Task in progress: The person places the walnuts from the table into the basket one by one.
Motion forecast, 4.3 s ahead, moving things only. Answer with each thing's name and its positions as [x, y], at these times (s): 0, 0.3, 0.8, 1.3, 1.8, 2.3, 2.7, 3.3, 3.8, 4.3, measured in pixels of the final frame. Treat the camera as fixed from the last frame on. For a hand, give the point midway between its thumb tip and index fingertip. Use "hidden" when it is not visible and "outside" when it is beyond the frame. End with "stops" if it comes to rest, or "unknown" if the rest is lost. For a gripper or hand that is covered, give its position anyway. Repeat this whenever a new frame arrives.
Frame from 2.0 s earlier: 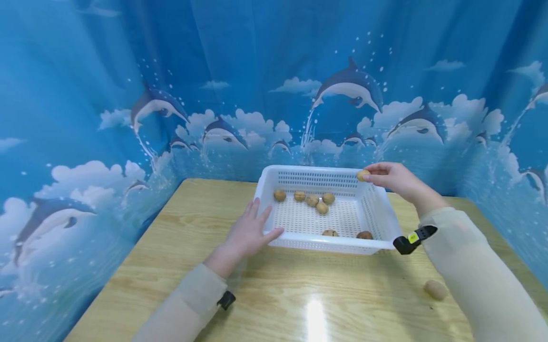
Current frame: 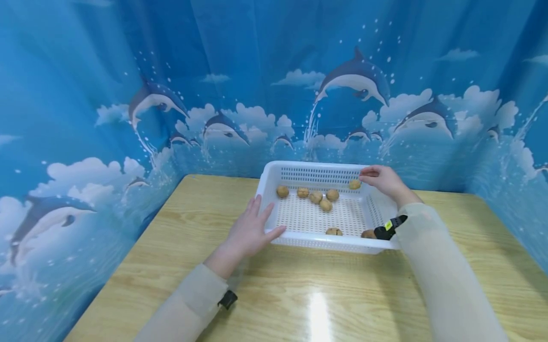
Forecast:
light brown walnut: [355, 184] [338, 230] stops
right hand: [359, 174] [360, 174] [365, 163] [381, 169] [393, 189] [410, 208] [425, 222] [440, 244] [439, 269] [440, 284]

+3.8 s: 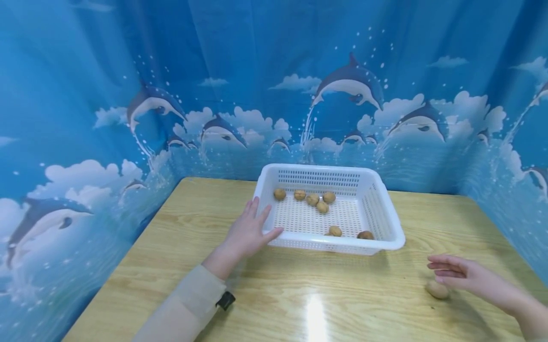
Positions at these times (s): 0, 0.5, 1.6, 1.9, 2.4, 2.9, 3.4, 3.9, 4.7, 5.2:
light brown walnut: [437, 289] [437, 288] [433, 266] [430, 255] [423, 236] [409, 219] [388, 206] [375, 186] [362, 167] [361, 175]
right hand: [433, 268] [434, 283] [433, 266] [429, 253] [422, 232] [407, 216] [384, 202] [371, 183] [359, 164] [359, 172]

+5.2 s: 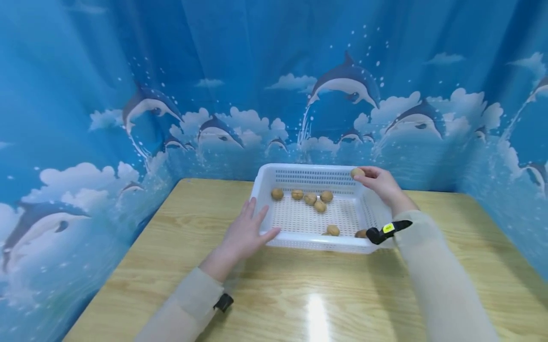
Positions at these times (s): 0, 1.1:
light brown walnut: [358, 174] [347, 177]
right hand: [356, 171] [342, 175]

